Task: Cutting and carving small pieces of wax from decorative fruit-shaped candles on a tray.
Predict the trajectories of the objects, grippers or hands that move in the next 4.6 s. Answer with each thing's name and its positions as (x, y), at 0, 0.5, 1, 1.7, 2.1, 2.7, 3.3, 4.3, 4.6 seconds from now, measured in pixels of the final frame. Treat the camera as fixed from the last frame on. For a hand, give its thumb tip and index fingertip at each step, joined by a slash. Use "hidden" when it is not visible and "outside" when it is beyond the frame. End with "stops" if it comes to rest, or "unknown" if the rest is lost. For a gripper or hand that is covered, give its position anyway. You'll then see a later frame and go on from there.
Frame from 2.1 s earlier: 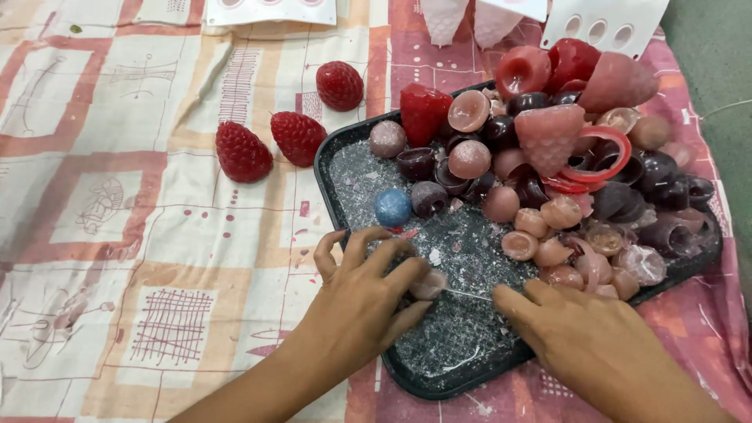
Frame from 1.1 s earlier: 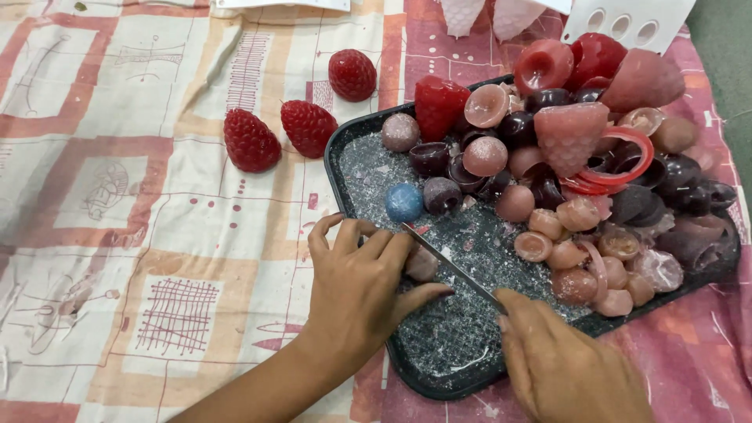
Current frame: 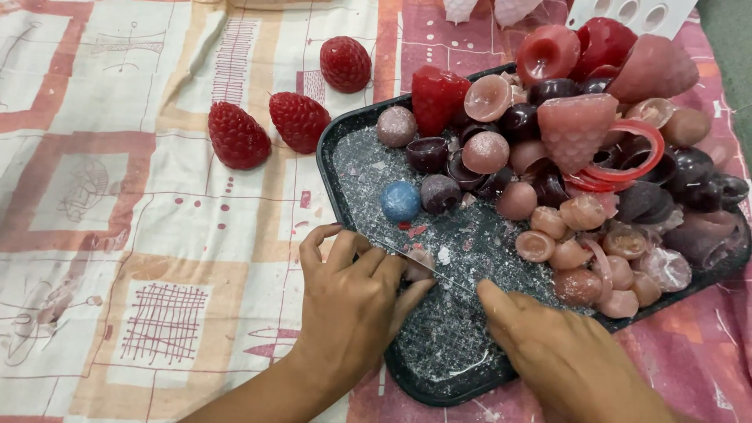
knife with cream handle: (456, 286) (447, 284) (481, 288) (459, 287) (456, 283) (452, 276) (509, 272) (498, 281) (545, 281)
dusty pink wax piece: (418, 264) (418, 268) (413, 273) (415, 263) (414, 250) (414, 251) (427, 257) (453, 250) (517, 253)
left hand: (427, 285)/(403, 275) (428, 289)/(399, 280) (424, 298)/(397, 283) (430, 315)/(392, 213) (441, 322)/(394, 218) (429, 309)/(387, 223) (425, 307)/(421, 218) (467, 266)/(458, 224) (537, 265)/(537, 241)
right hand: (504, 338)/(491, 290) (526, 349)/(482, 277) (517, 331)/(521, 315) (496, 353)/(500, 333) unknown

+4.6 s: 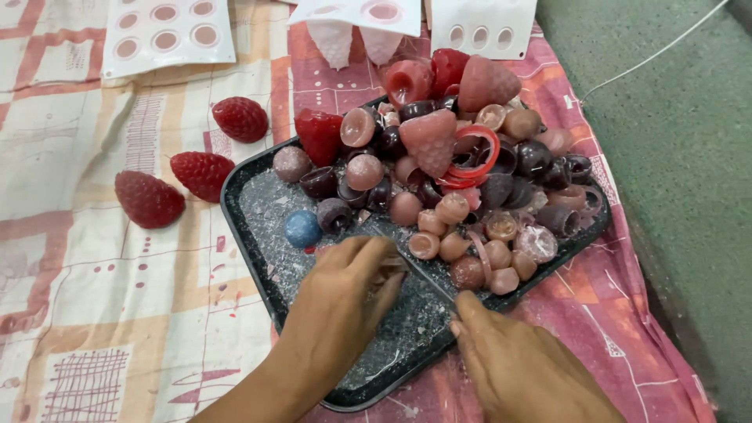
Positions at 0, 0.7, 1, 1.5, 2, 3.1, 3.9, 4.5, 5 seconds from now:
knife with cream handle: (437, 286) (665, 221) (649, 232) (536, 169) (500, 201) (393, 302) (388, 292) (396, 298) (395, 303)
dusty pink wax piece: (385, 268) (509, 212) (552, 192) stops
amber hollow wax shell: (502, 226) (502, 226) (502, 226) (495, 222) hidden (349, 276) (346, 269) (357, 274) (355, 283)
left hand: (399, 275)/(392, 255) (584, 185)/(567, 162) (507, 197)/(504, 179) (416, 269)/(413, 224) (338, 316)/(328, 268) (344, 303)/(328, 277) (350, 288)/(335, 271) (353, 297)/(333, 274) (343, 291)/(315, 253)
right hand: (460, 330)/(467, 319) (657, 262)/(668, 273) (630, 269)/(644, 277) (489, 232)/(538, 206) (435, 271)/(471, 233) (422, 340)/(430, 325) (423, 335)/(428, 319) (425, 335)/(432, 317) (428, 341)/(435, 324)

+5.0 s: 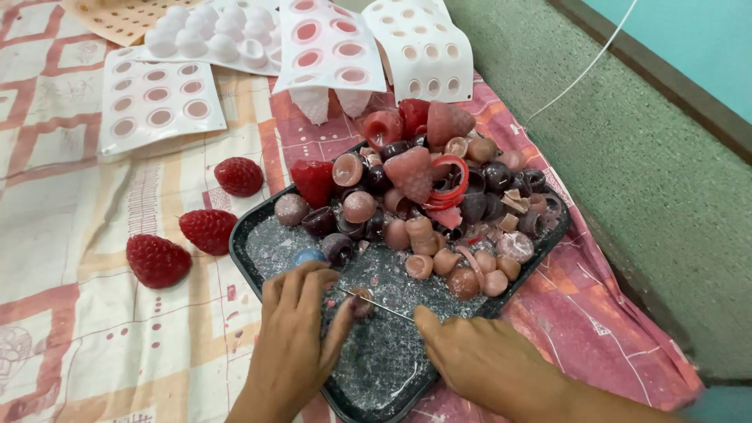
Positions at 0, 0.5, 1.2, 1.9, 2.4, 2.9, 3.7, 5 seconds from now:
knife with cream handle: (397, 314) (397, 314) (401, 320) (397, 319) (411, 323) (419, 287) (383, 317) (370, 311)
left hand: (354, 306)/(325, 276) (342, 287)/(334, 273) (325, 287)/(330, 280) (340, 290)/(340, 277) (364, 326)/(370, 294) (361, 318)/(334, 289) (356, 318)/(331, 306) (351, 315)/(303, 263)
right hand: (431, 341)/(435, 326) (456, 355)/(427, 306) (444, 348)/(435, 319) (449, 369)/(426, 314) (470, 355)/(441, 311) (462, 326)/(456, 289) (413, 350)/(407, 324) (421, 335)/(403, 314)

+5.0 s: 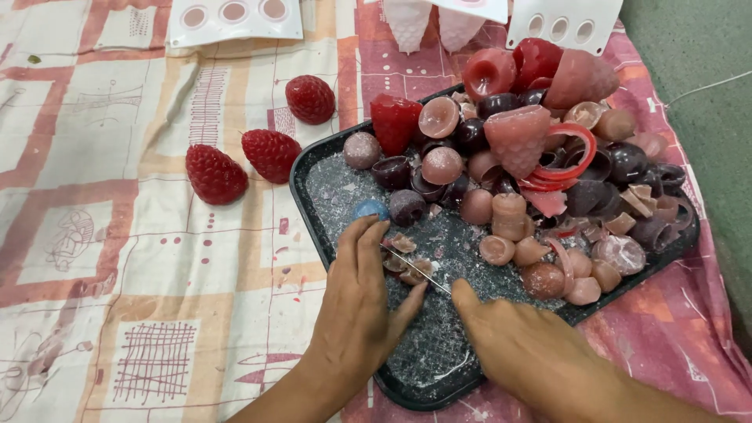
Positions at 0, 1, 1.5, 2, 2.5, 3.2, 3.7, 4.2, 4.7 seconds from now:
knife with cream handle: (435, 284) (489, 277) (528, 277) (745, 273) (722, 258) (738, 237) (583, 217) (549, 233) (457, 269)
amber hollow wax shell: (408, 267) (427, 258) (430, 262) (615, 220) (590, 233) stops
peach wax dome: (530, 251) (530, 251) (530, 251) (530, 251) (530, 251) (530, 251) (530, 251) (481, 280) (402, 282)
left hand: (420, 289)/(380, 219) (444, 297)/(413, 224) (447, 279)/(456, 256) (635, 227)/(661, 195) (497, 260)/(505, 231) (471, 311)/(474, 283) (425, 300)/(435, 272) (411, 302)/(407, 266) (400, 313)/(391, 261)
right hand: (489, 327)/(471, 297) (515, 318)/(519, 308) (549, 322)/(539, 295) (729, 328)/(711, 329) (691, 302)/(685, 286) (624, 259)/(673, 258) (539, 272)/(578, 250) (487, 310)/(514, 251) (476, 307)/(478, 270)

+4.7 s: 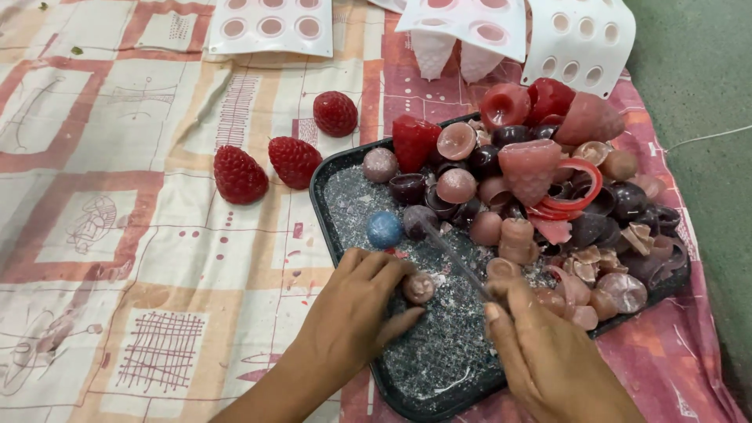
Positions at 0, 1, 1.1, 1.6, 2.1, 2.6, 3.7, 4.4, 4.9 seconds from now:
knife with cream handle: (474, 280) (446, 304) (444, 305) (449, 302) (463, 309) (460, 300) (450, 298) (456, 309) (449, 306)
left hand: (415, 317)/(412, 266) (414, 263)/(379, 190) (413, 265)/(378, 188) (434, 313)/(423, 270) (432, 310)/(423, 298) (427, 309)/(411, 259) (420, 297)/(408, 284) (418, 304)/(396, 271) (418, 301)/(386, 241)
right hand: (490, 316)/(494, 282) (481, 338)/(471, 315) (482, 342)/(468, 311) (498, 335)/(477, 307) (519, 359)/(495, 321) (516, 349)/(498, 314) (494, 341)/(475, 310) (495, 349)/(486, 327) (498, 343)/(472, 312)

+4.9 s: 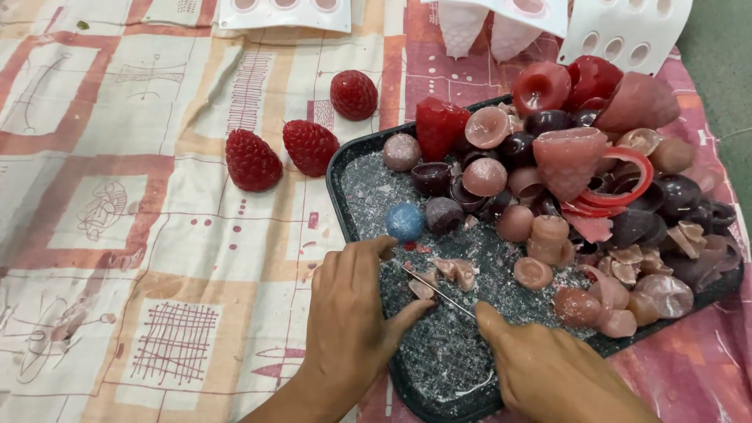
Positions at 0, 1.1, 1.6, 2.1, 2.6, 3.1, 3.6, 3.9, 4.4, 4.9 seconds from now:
knife with cream handle: (458, 307) (537, 292) (534, 295) (485, 310) (480, 308) (550, 298) (584, 283) (586, 286) (585, 294) (583, 295)
peach wax dome: (425, 282) (461, 280) (461, 281) (445, 278) (445, 281) hidden hidden hidden (379, 212) (378, 200)
left hand: (424, 306)/(389, 241) (432, 286)/(427, 267) (457, 290)/(451, 279) (451, 292)/(426, 286) (446, 290)/(424, 292) (461, 307)/(464, 273) (417, 299)/(423, 282) (399, 280)/(409, 271) (370, 191)/(370, 187) (384, 205)/(392, 178)
right hand: (510, 347)/(483, 313) (556, 342)/(554, 309) (554, 347)/(554, 313) (512, 348)/(512, 331) (512, 340)/(514, 331) (583, 349)/(578, 333) (605, 336)/(599, 286) (609, 339)/(606, 304) (607, 348)/(599, 314) (600, 342)/(595, 307)

